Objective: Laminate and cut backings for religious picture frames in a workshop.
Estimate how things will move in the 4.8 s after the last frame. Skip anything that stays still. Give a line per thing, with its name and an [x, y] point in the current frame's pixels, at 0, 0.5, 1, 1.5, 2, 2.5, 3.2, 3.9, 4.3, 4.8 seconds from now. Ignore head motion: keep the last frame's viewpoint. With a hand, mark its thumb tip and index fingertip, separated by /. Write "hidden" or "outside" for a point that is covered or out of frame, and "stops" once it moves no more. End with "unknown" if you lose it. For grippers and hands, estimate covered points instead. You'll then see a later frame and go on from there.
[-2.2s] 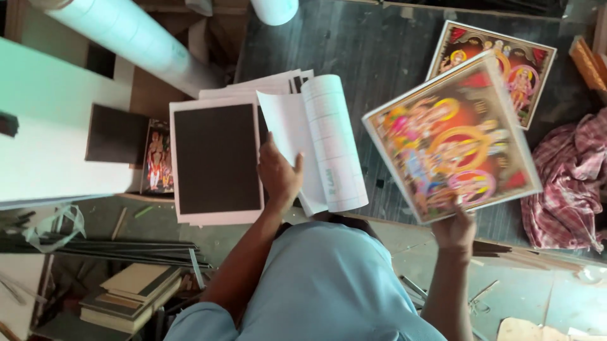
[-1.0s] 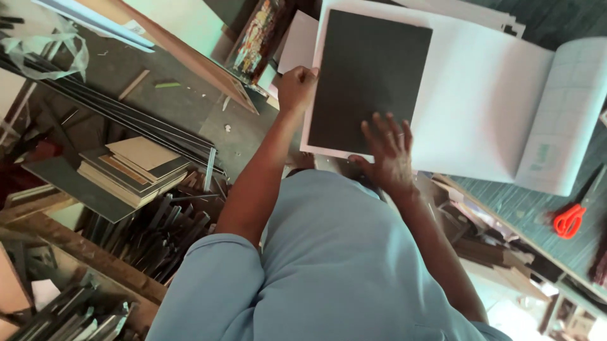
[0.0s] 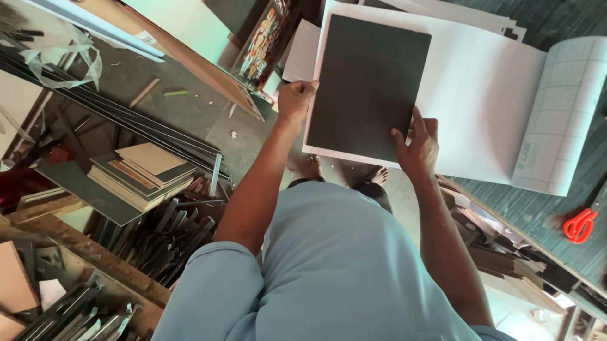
deity picture board with black back: [368, 88] [363, 83] [358, 86] [338, 79] [328, 82] [335, 80] [346, 82] stops
short roll of laminating film with grid backing: [560, 116] [560, 116] [586, 119] [601, 102] [587, 111] [563, 128] stops
orange-handled scissors: [588, 213] [588, 213] [603, 209] [595, 202] [577, 200] [558, 205] [405, 219] [396, 169] [392, 166] [398, 145]
left hand: [318, 83]/[316, 94] [312, 78]/[308, 88] [300, 121]/[299, 119] [274, 127]/[279, 126] [272, 126]/[273, 130] [292, 123]/[294, 123] [326, 116]/[326, 116] [331, 113]/[328, 115] [332, 114]/[329, 114] [360, 115]/[356, 115]
right hand: [394, 132]/[416, 108] [389, 127]/[411, 100] [578, 210]/[587, 199] [561, 220]/[576, 213] [558, 222]/[574, 216] [540, 224]/[556, 223] [402, 234]/[396, 224] [397, 190]/[380, 182] [385, 187]/[380, 186] [396, 163]/[388, 166]

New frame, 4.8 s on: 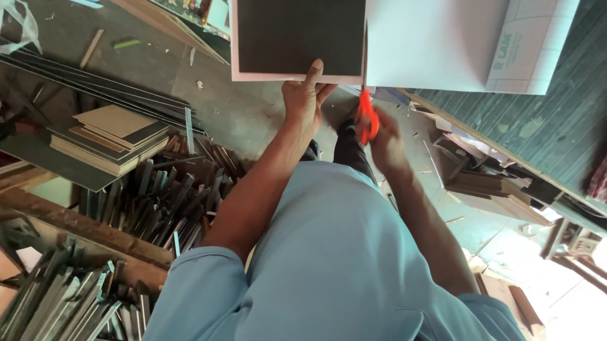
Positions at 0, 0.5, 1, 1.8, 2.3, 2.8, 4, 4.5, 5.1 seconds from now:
deity picture board with black back: [301, 27] [302, 12] outside [312, 15] [292, 40] stops
short roll of laminating film with grid backing: [531, 40] [531, 40] [531, 40] [531, 40] [531, 40] [531, 40] [531, 40] outside [567, 8]
orange-handled scissors: [365, 95] outside outside [589, 119] [590, 131] stops
left hand: [320, 64]/[317, 64] [318, 69]/[317, 70] [316, 68]/[317, 68] [315, 99]/[317, 110] [598, 73]/[590, 60] outside/[602, 17] [543, 82]/[519, 54] [428, 16]/outside [297, 3]/[285, 28]
right hand: [366, 115]/[358, 120] outside/[368, 9] outside [555, 143]/[573, 146] outside outside outside outside [454, 88]/[454, 59]

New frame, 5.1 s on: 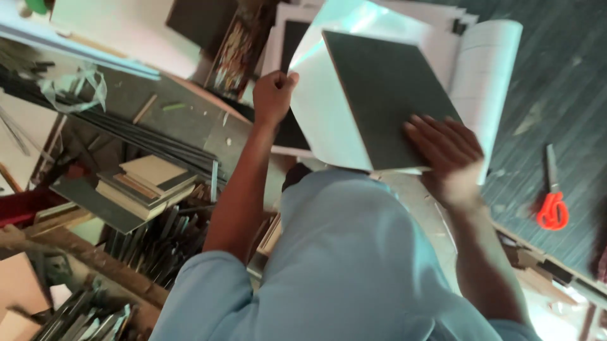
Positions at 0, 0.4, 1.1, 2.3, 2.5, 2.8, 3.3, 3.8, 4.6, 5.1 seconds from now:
deity picture board with black back: [394, 99] [339, 84] [340, 79] [354, 79] [351, 79] [352, 78] [350, 74] [352, 64] [342, 86] [342, 68]
short roll of laminating film with grid backing: [484, 95] [498, 102] [501, 85] [501, 85] [501, 85] [501, 85] [501, 85] [520, 69] [511, 82] [491, 65]
orange-handled scissors: [553, 193] [553, 193] [553, 193] [553, 193] [553, 193] [553, 193] [553, 193] [584, 160] [562, 192] [494, 183]
left hand: [298, 76]/[288, 93] [291, 76]/[284, 88] [293, 84]/[297, 79] [304, 80]/[313, 86] [301, 80]/[311, 84] [302, 80]/[311, 84] [299, 80]/[309, 83] [293, 115]/[303, 117] [288, 131]/[289, 131] [298, 117]/[296, 120]
right hand: [413, 147]/[410, 125] [340, 138]/[330, 120] [369, 111]/[392, 85] [389, 113]/[407, 86] [388, 117]/[401, 85] [389, 116]/[403, 84] [389, 115]/[403, 84] [579, 160]/[605, 150] [542, 211]/[557, 209] [489, 191]/[484, 183]

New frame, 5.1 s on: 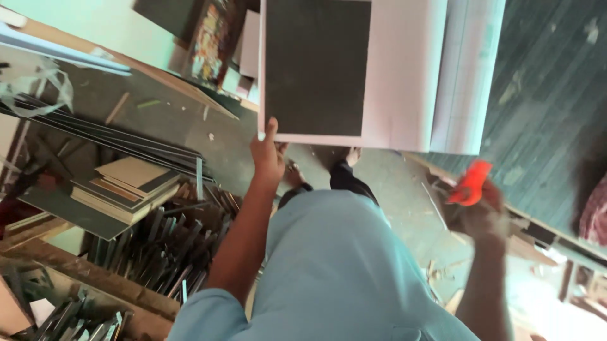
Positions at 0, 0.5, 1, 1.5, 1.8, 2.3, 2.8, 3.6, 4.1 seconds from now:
deity picture board with black back: [316, 66] [298, 71] [299, 76] [278, 73] [290, 74] [274, 76] [280, 75] [290, 77] [318, 104]
short roll of laminating film with grid backing: [466, 68] [441, 95] [441, 95] [441, 95] [441, 95] [441, 95] [441, 95] [441, 95] [428, 146]
orange-handled scissors: [472, 180] [368, 196] [355, 165] [340, 165] [351, 148] [346, 126] [350, 47] [498, 145] [492, 176]
left hand: [273, 121]/[271, 122] [252, 111]/[247, 108] [254, 113]/[252, 113] [282, 120]/[280, 118] [295, 126]/[294, 129] [284, 120]/[282, 125] [281, 124]/[280, 126] [284, 139]/[288, 149] [295, 117]/[277, 101]
right hand: [468, 189]/[462, 180] [378, 219]/[363, 213] [359, 188]/[342, 185] [333, 186]/[331, 186] [349, 170]/[338, 169] [347, 141]/[339, 147] [345, 50]/[348, 70] [485, 169]/[488, 168] [436, 181]/[458, 160]

